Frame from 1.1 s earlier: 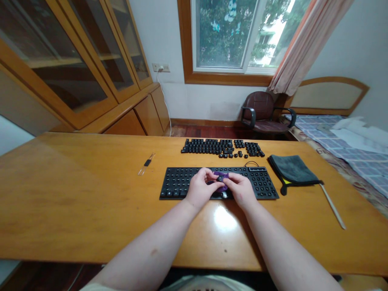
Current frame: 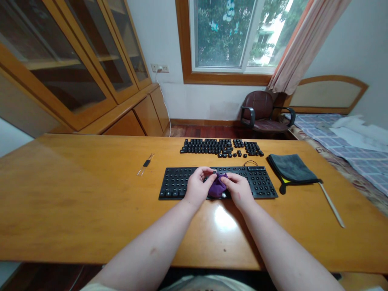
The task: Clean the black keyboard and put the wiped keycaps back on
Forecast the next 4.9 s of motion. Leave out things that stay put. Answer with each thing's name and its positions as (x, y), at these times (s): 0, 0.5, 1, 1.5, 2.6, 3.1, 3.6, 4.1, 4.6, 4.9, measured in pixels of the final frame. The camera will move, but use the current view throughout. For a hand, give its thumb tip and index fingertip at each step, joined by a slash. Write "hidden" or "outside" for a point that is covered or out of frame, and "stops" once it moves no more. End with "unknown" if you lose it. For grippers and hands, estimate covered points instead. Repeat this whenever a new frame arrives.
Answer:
purple cloth: (218, 187) (224, 181) (224, 187) (225, 179) (232, 182) hidden hidden hidden hidden (230, 181)
black keycap: (217, 174) (219, 176) (219, 177) (218, 177) (218, 178) (216, 191) (215, 193) (215, 193) (214, 194) hidden
left hand: (216, 176)/(212, 172) (219, 175)/(216, 166) (221, 179)/(217, 172) (221, 182)/(216, 171) (215, 179)/(217, 175) (210, 178)/(213, 177) (214, 196)/(214, 191) stops
right hand: (221, 178)/(220, 179) (228, 173)/(224, 171) (224, 180)/(223, 182) (230, 172)/(223, 171) (225, 181)/(220, 174) (220, 191)/(217, 188) (218, 196)/(214, 193) (219, 197)/(215, 194) (217, 196)/(214, 193) (227, 181)/(223, 177)

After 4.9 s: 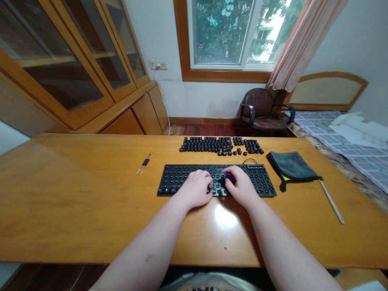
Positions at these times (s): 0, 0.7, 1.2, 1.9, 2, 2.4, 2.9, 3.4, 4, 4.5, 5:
purple cloth: (230, 179) (219, 183) (219, 180) (233, 186) (231, 185) (228, 187) (229, 187) (224, 188) (220, 189) stops
black keycap: (219, 154) (219, 154) (219, 154) (219, 154) (219, 154) (220, 154) (220, 155) (221, 172) (221, 172) (222, 172) hidden
left hand: (212, 193)/(211, 190) (214, 175)/(215, 176) (214, 174)/(212, 176) (213, 173)/(212, 171) (214, 168)/(214, 165) (220, 158)/(220, 152) (218, 158)/(218, 156) (218, 175)/(219, 171) stops
right hand: (227, 180)/(223, 175) (228, 172)/(222, 167) (225, 176)/(226, 164) (257, 162)/(255, 161) (256, 163)/(254, 161) (249, 163)/(248, 162) (247, 163)/(245, 161) (232, 168)/(227, 162) (221, 177)/(218, 168) (223, 177)/(223, 170) (225, 172)/(222, 172)

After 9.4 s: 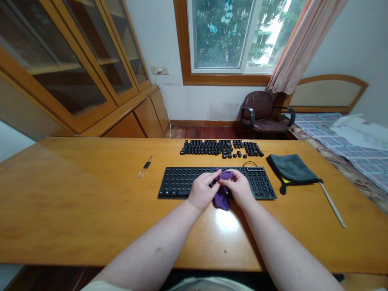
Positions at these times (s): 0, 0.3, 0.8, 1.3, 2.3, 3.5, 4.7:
purple cloth: (223, 192) (222, 193) (222, 190) (222, 193) (266, 194) stops
black keycap: hidden (219, 176) (217, 174) (218, 178) (222, 187) (219, 194) (218, 193)
left hand: (219, 182)/(223, 171) (218, 181)/(221, 169) (215, 179)/(217, 169) (221, 184)/(223, 173) (219, 191)/(220, 186) (218, 197)/(217, 193) (218, 197)/(217, 192)
right hand: (221, 179)/(223, 175) (223, 177)/(223, 176) (231, 171)/(220, 172) (222, 176)/(224, 177) (225, 192)/(221, 186) (222, 197)/(220, 194) (221, 196)/(221, 194)

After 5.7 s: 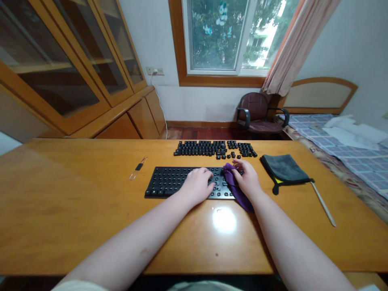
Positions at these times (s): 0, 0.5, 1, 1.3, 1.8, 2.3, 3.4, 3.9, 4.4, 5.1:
purple cloth: (236, 188) (239, 187) (238, 186) (238, 188) (226, 196) stops
black keycap: (219, 157) (218, 157) (216, 156) (216, 177) (218, 177) (218, 177) (219, 178) hidden hidden (221, 180)
left hand: (214, 182)/(213, 177) (218, 160)/(219, 156) (216, 161)/(217, 159) (216, 181)/(217, 176) (217, 181)/(214, 179) (217, 180)/(212, 181) (216, 182)/(213, 182) (216, 184)/(215, 187) (215, 185)/(216, 187) (218, 184)/(218, 183)
right hand: (235, 169)/(233, 162) (241, 167)/(238, 164) (239, 170)/(239, 168) (236, 168)/(242, 166) (222, 180)/(224, 174) (222, 178)/(221, 178) (221, 181)/(219, 175) (219, 184)/(223, 180) (218, 183)/(224, 181) (224, 178)/(225, 181)

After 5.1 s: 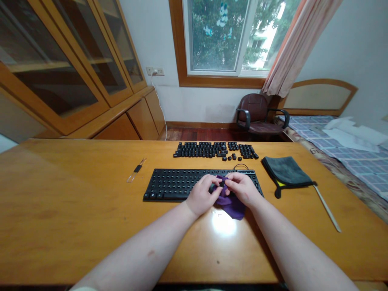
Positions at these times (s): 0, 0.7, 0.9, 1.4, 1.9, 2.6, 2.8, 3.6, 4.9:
purple cloth: (230, 203) (226, 200) (225, 199) (226, 202) (225, 202) (227, 202) (231, 187) (228, 203) hidden
black keycap: (222, 184) (220, 179) (220, 180) (218, 182) (217, 182) (220, 181) (216, 178) (219, 181) (213, 196)
left hand: (219, 188)/(219, 187) (216, 183)/(220, 177) (215, 182)/(220, 178) (215, 185)/(217, 175) (215, 185)/(218, 176) (218, 186)/(220, 175) (214, 183)/(217, 170) (213, 184)/(221, 172) (213, 200)/(212, 197)
right hand: (225, 182)/(226, 184) (226, 181)/(225, 178) (223, 184)/(222, 178) (218, 188)/(219, 186) (219, 188)/(218, 185) (228, 176)/(227, 178) (243, 170)/(244, 169) (221, 185)/(221, 181) (217, 200)/(215, 199)

